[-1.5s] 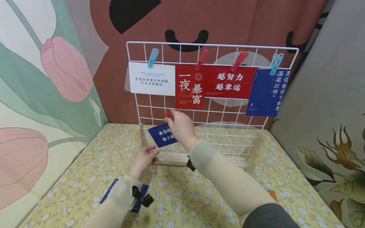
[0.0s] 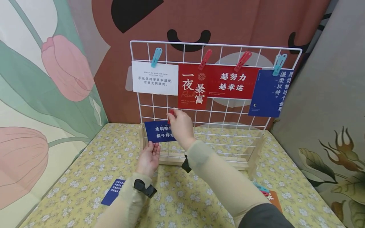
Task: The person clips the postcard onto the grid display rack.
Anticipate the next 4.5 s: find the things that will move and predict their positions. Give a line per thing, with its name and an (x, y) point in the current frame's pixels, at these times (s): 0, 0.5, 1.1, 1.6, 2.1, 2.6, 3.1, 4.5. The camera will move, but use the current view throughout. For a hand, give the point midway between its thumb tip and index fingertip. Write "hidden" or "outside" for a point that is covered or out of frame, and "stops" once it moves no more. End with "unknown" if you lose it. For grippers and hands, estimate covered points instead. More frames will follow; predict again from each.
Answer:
left hand: (153, 141) (151, 137) (152, 137) (152, 137) (152, 137) (153, 139) (168, 152) (147, 178)
right hand: (171, 111) (173, 112) (175, 112) (175, 112) (174, 112) (179, 119) (195, 148) (257, 196)

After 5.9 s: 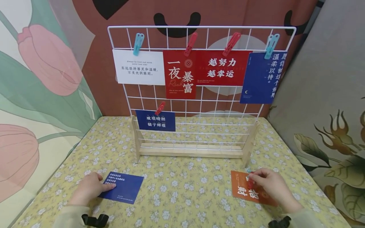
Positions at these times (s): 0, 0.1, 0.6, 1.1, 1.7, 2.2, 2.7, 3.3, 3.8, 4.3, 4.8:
blue postcard with small white text: (121, 187) (121, 188) (122, 188) (121, 187) (121, 194) (126, 190) (134, 179) (151, 171) (165, 165) (177, 158) (188, 145)
red plastic clip: (252, 181) (251, 181) (252, 181) (250, 180) (249, 179) (250, 177) (250, 175) (245, 160) (235, 150) (223, 138) (211, 126)
left hand: (109, 183) (110, 184) (112, 183) (107, 176) (110, 178) (112, 178) (117, 172) (132, 161) (147, 156) (159, 150) (170, 139)
right hand: (252, 176) (252, 176) (252, 176) (252, 176) (253, 171) (254, 172) (255, 169) (249, 155) (239, 145) (228, 134) (216, 123)

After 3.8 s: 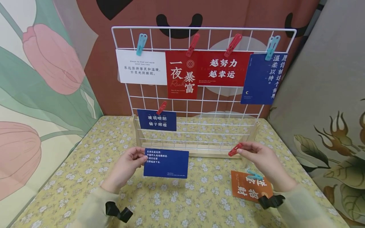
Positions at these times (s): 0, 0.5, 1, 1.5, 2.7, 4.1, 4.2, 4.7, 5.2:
blue postcard with small white text: (166, 163) (178, 157) (189, 144) (193, 130) (194, 123) stops
red plastic clip: (235, 150) (224, 138) (212, 126) (209, 112) (205, 111) stops
left hand: (148, 155) (160, 149) (171, 138) (176, 126) (178, 119) (193, 142) (199, 147) (221, 167) (242, 185)
right hand: (240, 145) (228, 134) (217, 123) (215, 109) (210, 106) (231, 131) (235, 134) (250, 151) (252, 172)

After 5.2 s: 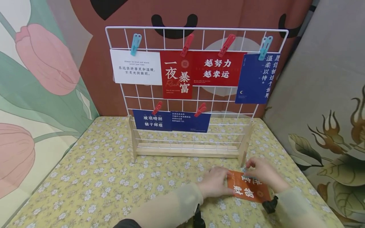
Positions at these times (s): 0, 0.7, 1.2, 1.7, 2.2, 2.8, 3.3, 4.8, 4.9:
orange postcard with white characters: (249, 187) (249, 187) (248, 186) (247, 186) (230, 181) (195, 179) (184, 185) (187, 188) (187, 188)
light blue plastic clip: (246, 170) (245, 171) (246, 169) (247, 166) (244, 169) (233, 170) stops
left hand: (237, 184) (238, 179) (233, 178) (229, 173) (213, 172) (179, 172) (166, 182) (193, 173) (193, 172)
right hand: (247, 171) (248, 174) (247, 168) (248, 166) (246, 163) (236, 164) stops

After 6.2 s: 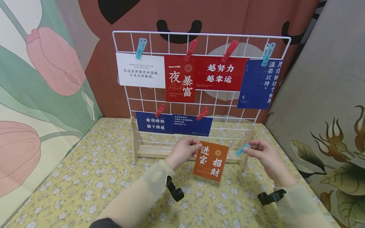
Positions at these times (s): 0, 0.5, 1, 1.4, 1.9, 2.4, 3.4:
orange postcard with white characters: (211, 161) (216, 156) (219, 151) (222, 147) (225, 140) (225, 135) (226, 134)
light blue plastic clip: (243, 149) (245, 144) (247, 139) (249, 134) (251, 123) (244, 117) (235, 115)
left hand: (203, 146) (207, 142) (211, 139) (214, 136) (218, 129) (219, 124) (220, 121)
right hand: (247, 146) (250, 139) (252, 136) (255, 130) (256, 121) (250, 116) (241, 112)

